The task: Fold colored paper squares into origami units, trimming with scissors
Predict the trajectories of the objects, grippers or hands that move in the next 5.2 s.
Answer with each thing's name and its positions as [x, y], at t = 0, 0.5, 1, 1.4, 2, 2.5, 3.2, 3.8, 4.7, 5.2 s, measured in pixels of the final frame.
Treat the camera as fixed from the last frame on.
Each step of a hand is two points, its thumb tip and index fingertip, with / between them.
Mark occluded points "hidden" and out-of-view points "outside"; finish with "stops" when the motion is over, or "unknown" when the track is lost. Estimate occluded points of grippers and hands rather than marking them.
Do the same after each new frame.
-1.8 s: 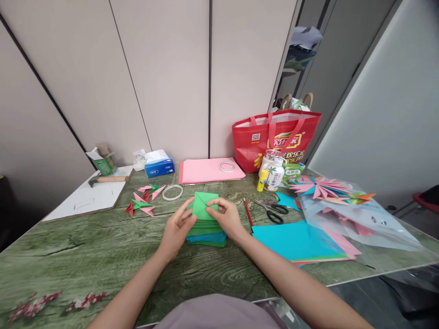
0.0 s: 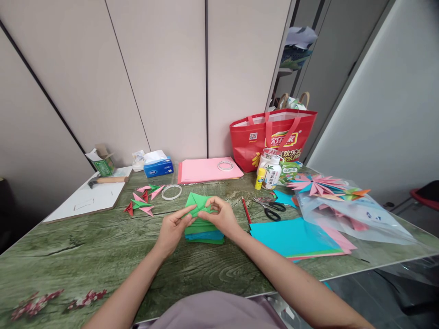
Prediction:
left hand: [194, 216]/[196, 207] [194, 217]/[191, 209] [189, 214]/[187, 214] [191, 215]/[188, 206] [194, 215]/[193, 216] [193, 215]/[193, 215] [192, 213]/[192, 219] [200, 219]/[200, 220] stops
right hand: [200, 214]/[205, 208] [199, 218]/[201, 211] [196, 215]/[198, 211] [197, 214]/[200, 211] [199, 215]/[202, 211] [201, 214]/[202, 210] [201, 214]/[202, 209] [199, 221]/[200, 205] [202, 221]/[206, 216] [204, 221]/[202, 217]

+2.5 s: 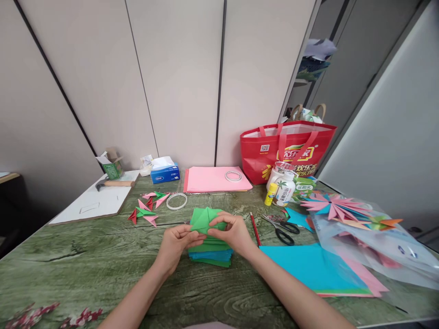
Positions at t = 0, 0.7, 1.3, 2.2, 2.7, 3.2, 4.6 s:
green folded origami paper: [202, 220] [202, 220] [202, 226] [202, 227] [205, 226] [207, 230] [204, 240]
left hand: [201, 233]/[200, 231] [200, 231]/[199, 236] [207, 239]/[207, 238] [205, 236]/[205, 234] [204, 237]/[206, 237] [208, 242]/[211, 240] [204, 232]/[207, 241]
right hand: [208, 232]/[210, 227] [208, 232]/[210, 226] [207, 239]/[208, 221] [210, 241]/[214, 234] [213, 242]/[209, 235] [214, 250]/[209, 243] [208, 230]/[210, 232]

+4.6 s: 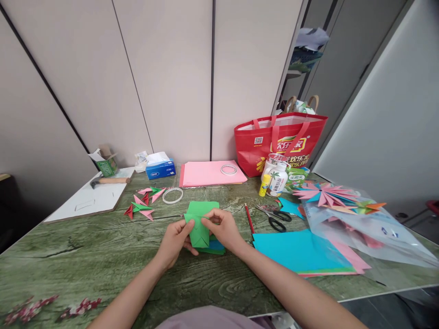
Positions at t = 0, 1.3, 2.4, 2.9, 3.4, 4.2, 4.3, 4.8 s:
green folded origami paper: [198, 230] [196, 235] [202, 240] [200, 239] [201, 238] [197, 236] stops
left hand: [198, 223]/[201, 231] [205, 235]/[205, 238] [211, 241]/[210, 248] [203, 229]/[207, 238] [205, 237]/[209, 241] [202, 231]/[205, 239] stops
right hand: [202, 220]/[204, 223] [203, 222]/[198, 225] [202, 217]/[204, 224] [201, 227]/[200, 222] [201, 231]/[199, 223] [203, 236]/[199, 225] stops

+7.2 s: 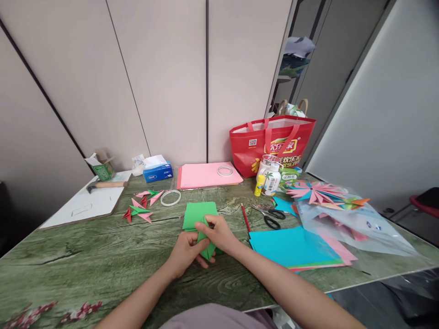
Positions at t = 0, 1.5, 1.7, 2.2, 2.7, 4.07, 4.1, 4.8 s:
green folded origami paper: [206, 242] [199, 235] [194, 226] [197, 219] [197, 228] [196, 229] stops
left hand: [213, 241]/[215, 252] [204, 230]/[206, 238] [199, 225]/[203, 231] [194, 223]/[192, 226] [196, 225]/[195, 227] [193, 226]/[193, 221] [193, 227]/[193, 221] [193, 227]/[194, 226]
right hand: [198, 222]/[211, 232] [199, 223]/[205, 233] [199, 223]/[201, 224] [202, 220]/[204, 207] [202, 221]/[201, 210] [198, 226]/[197, 220] stops

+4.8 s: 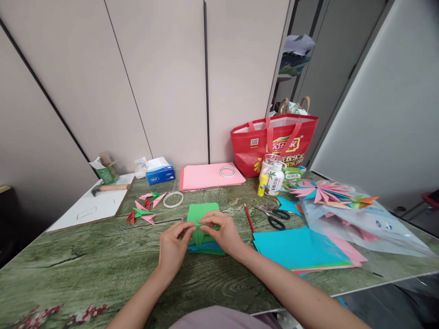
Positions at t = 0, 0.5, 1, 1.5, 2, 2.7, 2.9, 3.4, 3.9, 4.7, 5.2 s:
green folded origami paper: [198, 233] [197, 234] [197, 234] [196, 227] [197, 214] [198, 221] [198, 219] [196, 223] [194, 221] [194, 231] [196, 225]
left hand: [195, 228]/[196, 227] [194, 229]/[195, 227] [196, 230]/[196, 230] [194, 230]/[195, 222] [193, 224]/[187, 217] [197, 229]/[194, 230] [198, 228]/[192, 226] [202, 230]/[197, 235] [197, 226]/[196, 229] [200, 231]/[200, 235] [197, 225]/[198, 235]
right hand: [201, 228]/[198, 224] [202, 229]/[198, 227] [202, 231]/[199, 230] [205, 227]/[200, 226] [205, 225]/[201, 221] [201, 227]/[204, 223] [201, 228]/[206, 221] [200, 233]/[203, 223] [202, 231]/[205, 228] [201, 238]/[205, 235] [201, 229]/[205, 225]

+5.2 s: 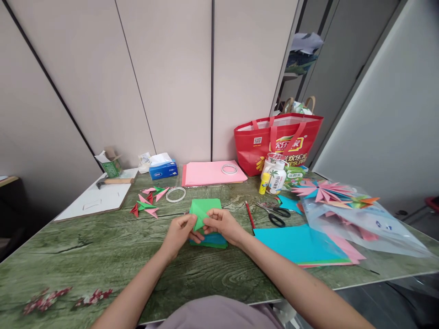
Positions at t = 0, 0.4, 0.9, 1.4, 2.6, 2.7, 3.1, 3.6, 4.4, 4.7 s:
green folded origami paper: [199, 218] [198, 217] [199, 215] [195, 221] [196, 228] [198, 223] [195, 219] [192, 219] [195, 217] [196, 217]
left hand: [200, 217]/[200, 228] [204, 225]/[199, 229] [204, 222]/[202, 224] [201, 222]/[199, 223] [200, 224]/[199, 222] [201, 221]/[199, 218] [202, 219]/[195, 228] [201, 221]/[196, 223] [201, 218]/[200, 221] [200, 218]/[199, 225]
right hand: [204, 222]/[207, 219] [202, 230]/[203, 223] [204, 225]/[208, 224] [203, 223]/[205, 221] [202, 226]/[207, 230] [203, 222]/[208, 228] [201, 221]/[204, 226] [199, 223]/[203, 232] [203, 218]/[203, 221] [201, 221]/[203, 221]

